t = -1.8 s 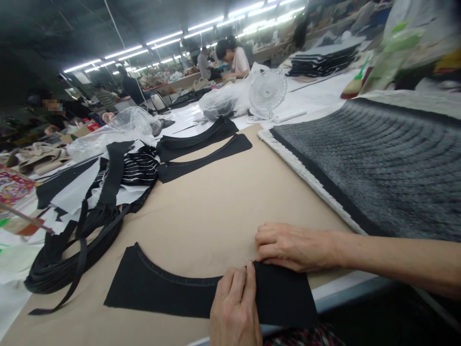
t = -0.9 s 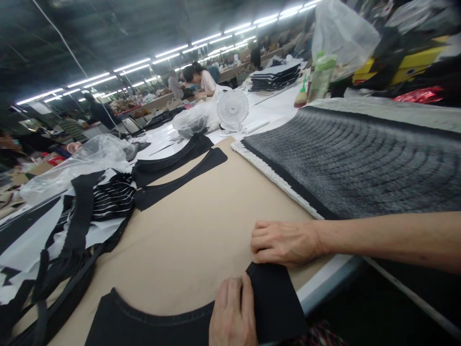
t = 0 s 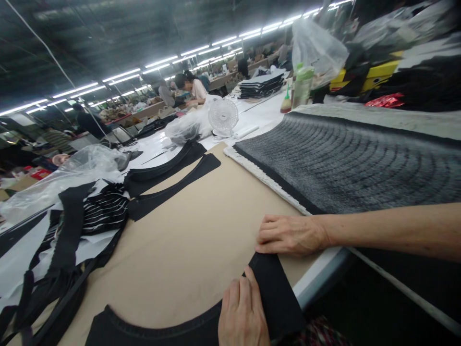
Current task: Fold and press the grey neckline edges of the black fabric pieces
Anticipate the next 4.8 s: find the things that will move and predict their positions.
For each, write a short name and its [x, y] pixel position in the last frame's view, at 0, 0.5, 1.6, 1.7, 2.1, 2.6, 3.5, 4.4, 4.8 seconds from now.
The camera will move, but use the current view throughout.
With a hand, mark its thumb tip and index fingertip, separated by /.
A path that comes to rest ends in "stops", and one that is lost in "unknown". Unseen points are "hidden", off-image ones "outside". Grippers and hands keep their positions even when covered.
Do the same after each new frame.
black fabric piece with curved grey neckline edge: [205, 331] [198, 345] outside outside outside outside outside outside outside
left hand: [246, 293]/[253, 268] [247, 306]/[251, 277] [222, 323]/[229, 299] [221, 315]/[229, 300] [225, 296]/[235, 296] [223, 299]/[235, 292] [218, 312]/[233, 288] [225, 315]/[238, 290] [237, 295]/[236, 280]
right hand: [272, 250]/[260, 253] [274, 255]/[252, 258] [254, 294]/[233, 295] [254, 294]/[233, 295] [256, 293]/[236, 290] [257, 296]/[237, 289] [257, 298]/[237, 291] [257, 299]/[238, 293] [269, 266]/[255, 247]

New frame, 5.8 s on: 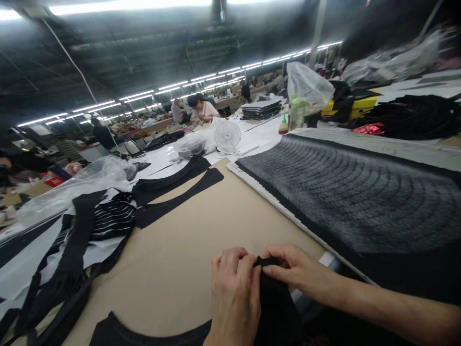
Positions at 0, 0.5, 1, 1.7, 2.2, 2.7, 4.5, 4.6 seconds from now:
black fabric piece with curved grey neckline edge: [198, 336] [202, 337] [197, 341] [213, 335] [220, 328] [220, 327] [216, 342] [213, 342]
left hand: [249, 265]/[259, 262] [257, 266]/[266, 266] [243, 259]/[249, 264] [252, 295]/[262, 270] [255, 300]/[264, 271] [256, 298]/[264, 272] outside/[179, 316] outside/[174, 319]
right hand: [263, 272]/[266, 276] [267, 271]/[264, 279] [271, 274]/[273, 282] [269, 263]/[263, 269] [270, 262]/[274, 269] [275, 261]/[268, 266] [264, 318]/[241, 293] [265, 318]/[241, 290]

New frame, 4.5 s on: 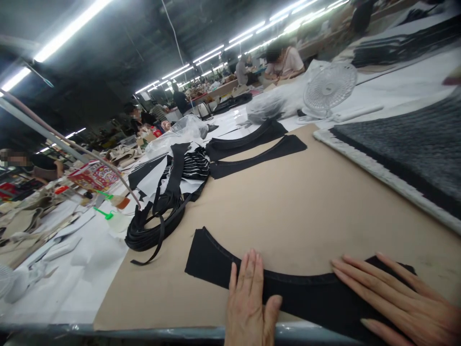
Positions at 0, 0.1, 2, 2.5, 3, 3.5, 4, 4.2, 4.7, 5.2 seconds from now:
black fabric piece with curved grey neckline edge: [295, 295] [292, 293] [264, 284] [253, 280] [245, 285] [258, 301] [275, 292] [277, 291] [283, 293] [280, 293]
left hand: [271, 293]/[261, 257] [263, 290]/[255, 256] [203, 238]/[201, 222] [199, 240]/[194, 240] [192, 252]/[190, 252] [190, 271]/[192, 273] [191, 275]/[193, 272] [193, 281]/[195, 280] [196, 284]/[192, 292] [197, 285]/[195, 297]

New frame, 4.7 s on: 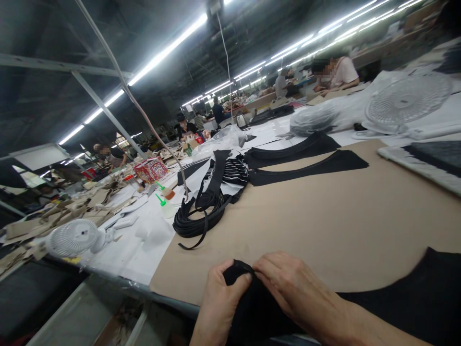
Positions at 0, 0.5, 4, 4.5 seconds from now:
black fabric piece with curved grey neckline edge: [353, 309] [349, 310] [362, 316] [362, 303]
left hand: [255, 274]/[248, 281] [253, 276]/[250, 287] [253, 265]/[256, 270] [251, 248]/[248, 263]
right hand: [266, 275]/[257, 284] [272, 282]/[261, 291] [266, 259]/[272, 282] [270, 268]/[279, 277]

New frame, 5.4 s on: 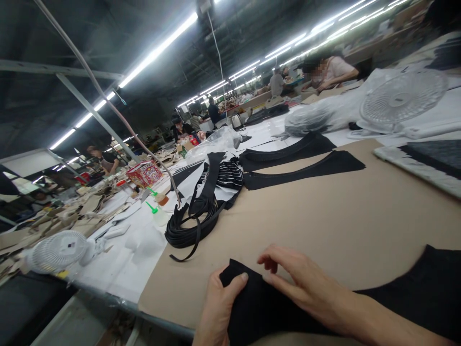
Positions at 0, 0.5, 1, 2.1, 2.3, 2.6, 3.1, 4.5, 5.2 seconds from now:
black fabric piece with curved grey neckline edge: [357, 312] [357, 314] [361, 321] [365, 327] [368, 330] [370, 333] [373, 332] [362, 329] [358, 327]
left hand: [251, 271]/[246, 280] [253, 277]/[247, 290] [252, 281]/[249, 294] [255, 286]/[250, 299] [258, 290]/[250, 303] [258, 288]/[249, 299] [258, 286]/[251, 297] [255, 288]/[249, 301] [259, 294]/[258, 306]
right hand: [266, 275]/[261, 273] [262, 273]/[262, 287] [259, 276]/[262, 286] [258, 281]/[264, 290] [260, 282]/[266, 294] [261, 281]/[267, 294] [264, 281]/[267, 290] [268, 290]/[262, 299] [265, 291]/[263, 304]

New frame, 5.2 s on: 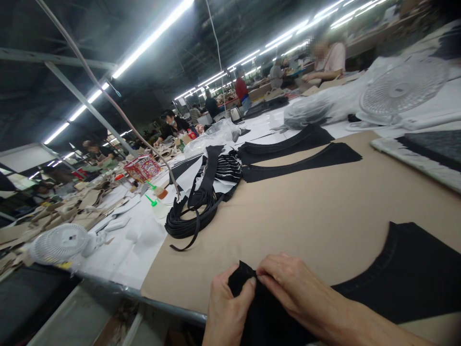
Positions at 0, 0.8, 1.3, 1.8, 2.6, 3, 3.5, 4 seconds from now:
left hand: [255, 277]/[254, 288] [252, 275]/[245, 284] [254, 277]/[252, 283] [236, 273]/[227, 264] [250, 278]/[250, 283] [251, 279]/[250, 283] [251, 280]/[250, 286] [250, 278]/[249, 280]
right hand: [261, 275]/[259, 286] [263, 279]/[261, 289] [256, 264]/[260, 281] [252, 265]/[260, 281] [255, 269]/[259, 283] stops

